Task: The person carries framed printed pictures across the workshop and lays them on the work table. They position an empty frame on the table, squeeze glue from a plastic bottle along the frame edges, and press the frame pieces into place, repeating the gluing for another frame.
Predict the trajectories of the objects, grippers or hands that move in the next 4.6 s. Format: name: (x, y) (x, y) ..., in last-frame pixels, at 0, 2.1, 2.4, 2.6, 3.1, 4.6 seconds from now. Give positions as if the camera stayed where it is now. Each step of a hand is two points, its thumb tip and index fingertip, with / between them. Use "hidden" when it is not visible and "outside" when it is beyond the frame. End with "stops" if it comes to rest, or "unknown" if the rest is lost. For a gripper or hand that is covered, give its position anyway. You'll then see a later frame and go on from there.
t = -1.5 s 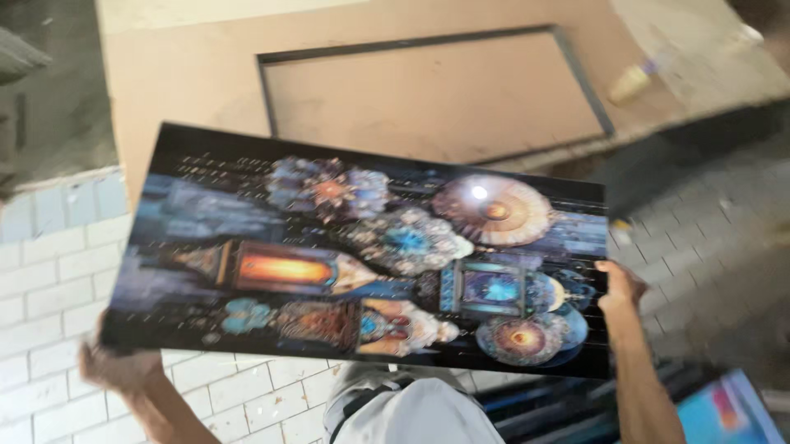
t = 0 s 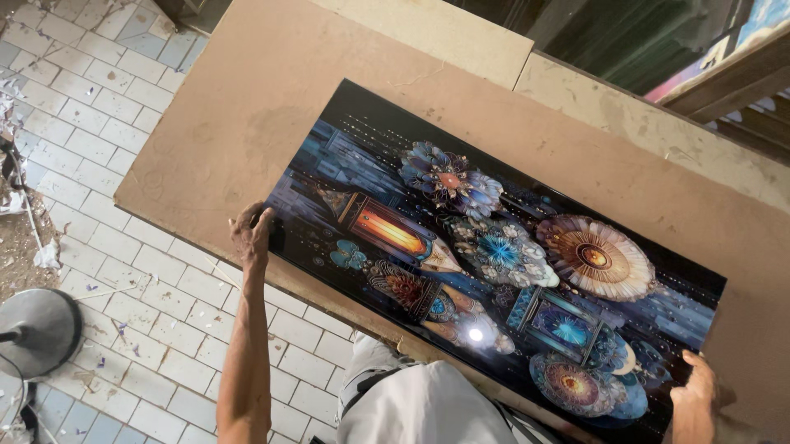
lantern art print panel: (488, 263) (418, 245) (437, 257) (444, 263) (450, 256) outside
black rectangular picture frame: hidden (419, 245) (441, 257) (446, 262) (449, 256) outside
right hand: (683, 341)/(696, 332) outside outside (616, 366)/(648, 372) (530, 240)/(550, 198) outside

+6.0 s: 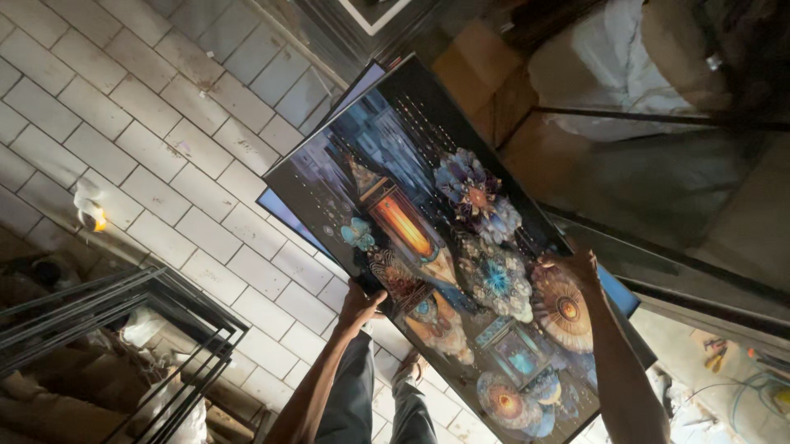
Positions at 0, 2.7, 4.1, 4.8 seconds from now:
lantern art print panel: (457, 271) (448, 244) (295, 283) (295, 283)
black rectangular picture frame: (457, 271) (421, 248) (448, 259) (448, 259)
right hand: (536, 252)/(558, 233) (549, 388)/(579, 400) (418, 437)/(408, 408) outside

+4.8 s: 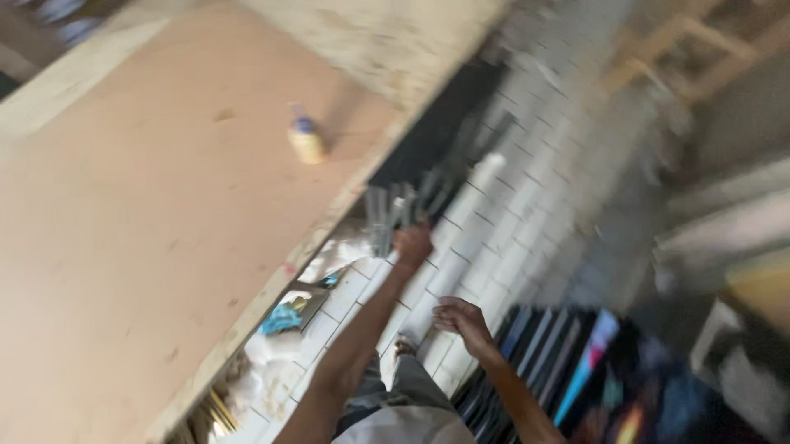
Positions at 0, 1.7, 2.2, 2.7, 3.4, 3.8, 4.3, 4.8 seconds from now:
black rectangular picture frame: hidden hidden (114, 360) (87, 346) outside outside outside outside
glue bottle with purple nozzle: (305, 139) (305, 139) (299, 120) (17, 252) outside outside outside outside
right hand: (445, 303)/(439, 299) (333, 182)/(319, 194) (320, 103)/(295, 98) (35, 250)/(29, 245) outside outside outside outside

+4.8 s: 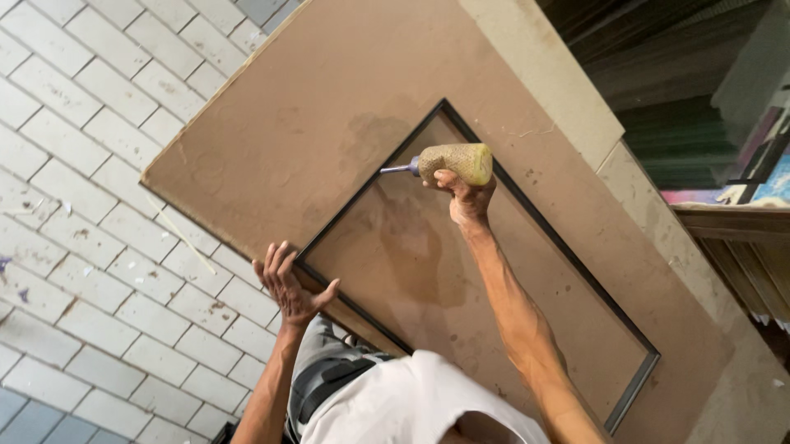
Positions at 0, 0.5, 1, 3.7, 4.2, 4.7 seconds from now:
glue bottle with purple nozzle: (453, 164) (506, 108) (528, 169) outside outside (549, 419)
right hand: (441, 174)/(449, 160) (492, 114)/(502, 102) (507, 167)/(533, 155) outside outside (534, 432)/(547, 404)

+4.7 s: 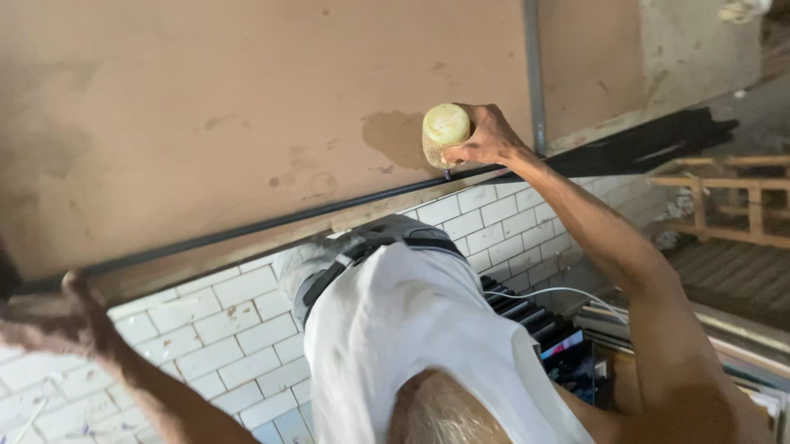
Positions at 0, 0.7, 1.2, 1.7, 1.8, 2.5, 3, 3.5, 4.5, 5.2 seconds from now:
black rectangular picture frame: (265, 105) (208, 111) (211, 112) (199, 99) (210, 94) (246, 104) (272, 84) (293, 50) (414, 131) hidden
glue bottle with purple nozzle: (444, 133) (196, 166) outside outside outside (458, 145) (577, 84) (576, 89) hidden hidden
left hand: (75, 271)/outside (113, 243)/outside (127, 243)/outside (135, 241)/(6, 274) (139, 244)/(18, 271) (280, 224)/(266, 207) (301, 203)/(291, 198) (300, 195)/(291, 190) unknown
right hand: (447, 158)/(441, 120) (217, 184)/(202, 161) outside outside (21, 216)/(5, 193) (451, 153)/(451, 149) (602, 70)/(541, 58) (553, 146)/(526, 136) outside outside

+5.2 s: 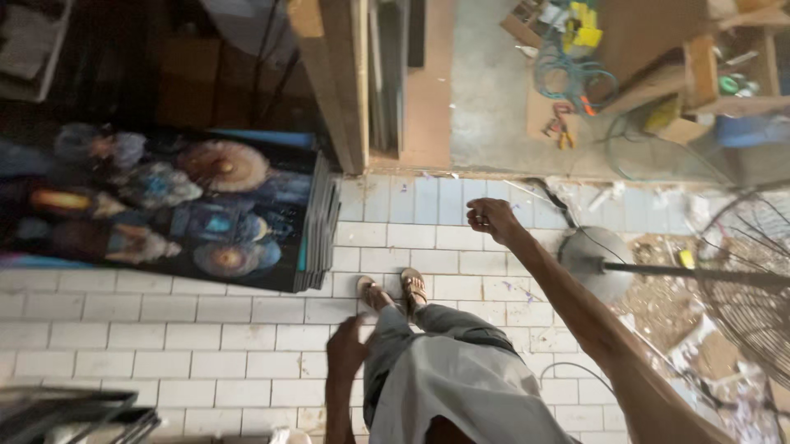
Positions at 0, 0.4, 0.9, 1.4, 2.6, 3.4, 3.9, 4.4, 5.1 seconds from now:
left hand: (374, 332)/(365, 313) (370, 257)/(356, 247) (418, 182)/(407, 179) (406, 135)/(401, 135) (388, 63)/(372, 75) (381, 67)/(378, 78) (390, 74)/(397, 84) (400, 69)/(404, 81) (425, 70)/(395, 68)
right hand: (474, 205)/(467, 204) (478, 129)/(470, 133) (419, 5)/(411, 3) outside outside outside outside outside outside

